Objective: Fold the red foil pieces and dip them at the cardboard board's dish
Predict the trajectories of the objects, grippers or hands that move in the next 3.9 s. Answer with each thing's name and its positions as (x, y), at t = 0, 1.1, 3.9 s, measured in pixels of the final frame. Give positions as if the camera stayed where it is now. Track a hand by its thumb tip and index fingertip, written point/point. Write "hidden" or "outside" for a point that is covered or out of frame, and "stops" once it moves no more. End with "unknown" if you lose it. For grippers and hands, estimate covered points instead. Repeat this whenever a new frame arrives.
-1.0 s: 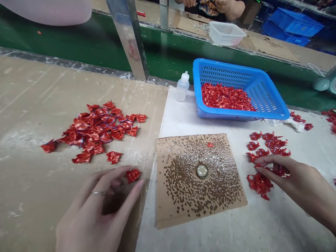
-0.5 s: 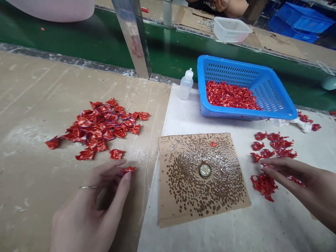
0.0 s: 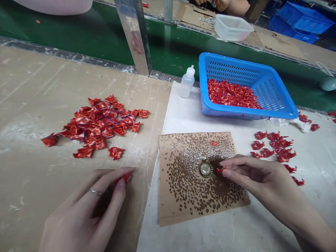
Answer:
red foil piece with blue trim: (126, 178) (190, 188) hidden
small red foil piece: (220, 170) (226, 186) hidden
left hand: (126, 181)/(126, 170) (184, 195)/(190, 184) (121, 154)/(113, 137)
right hand: (220, 170)/(219, 167) (223, 184)/(228, 187) (276, 173)/(267, 170)

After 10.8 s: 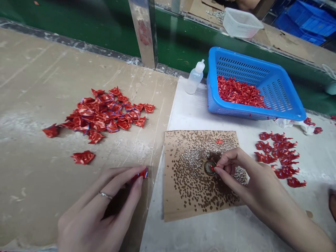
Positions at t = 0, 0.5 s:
red foil piece with blue trim: (141, 174) (184, 184)
small red foil piece: (214, 168) (228, 178)
left hand: (150, 177)/(143, 164) (176, 189)/(184, 178)
right hand: (219, 167)/(219, 169) (232, 170)/(239, 178)

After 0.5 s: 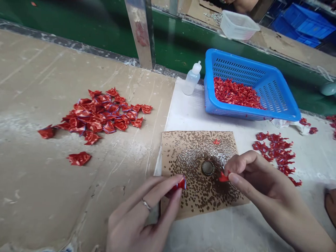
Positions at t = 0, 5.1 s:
red foil piece with blue trim: (79, 159) (112, 188)
left hand: (172, 190)/(180, 179) (113, 195)/(115, 187)

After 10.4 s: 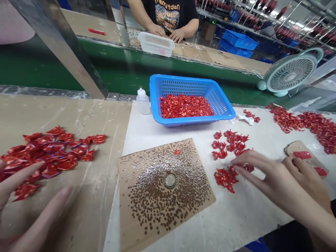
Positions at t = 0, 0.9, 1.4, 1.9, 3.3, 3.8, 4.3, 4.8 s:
red foil piece with blue trim: hidden hidden (79, 220) (93, 216) (95, 240) (122, 227) (149, 214) (162, 213)
small red foil piece: hidden hidden hidden (207, 179) (170, 187) (180, 197) (188, 178) (166, 213)
bunch of red foil pieces: hidden (70, 213) (54, 224) stops
right hand: (237, 164)/(234, 164) (215, 178)/(211, 179) (211, 182)/(209, 176) (209, 182)/(198, 173) (172, 185)/(168, 185) (180, 188)/(176, 192) (190, 177)/(187, 176) (172, 209)/(164, 209)

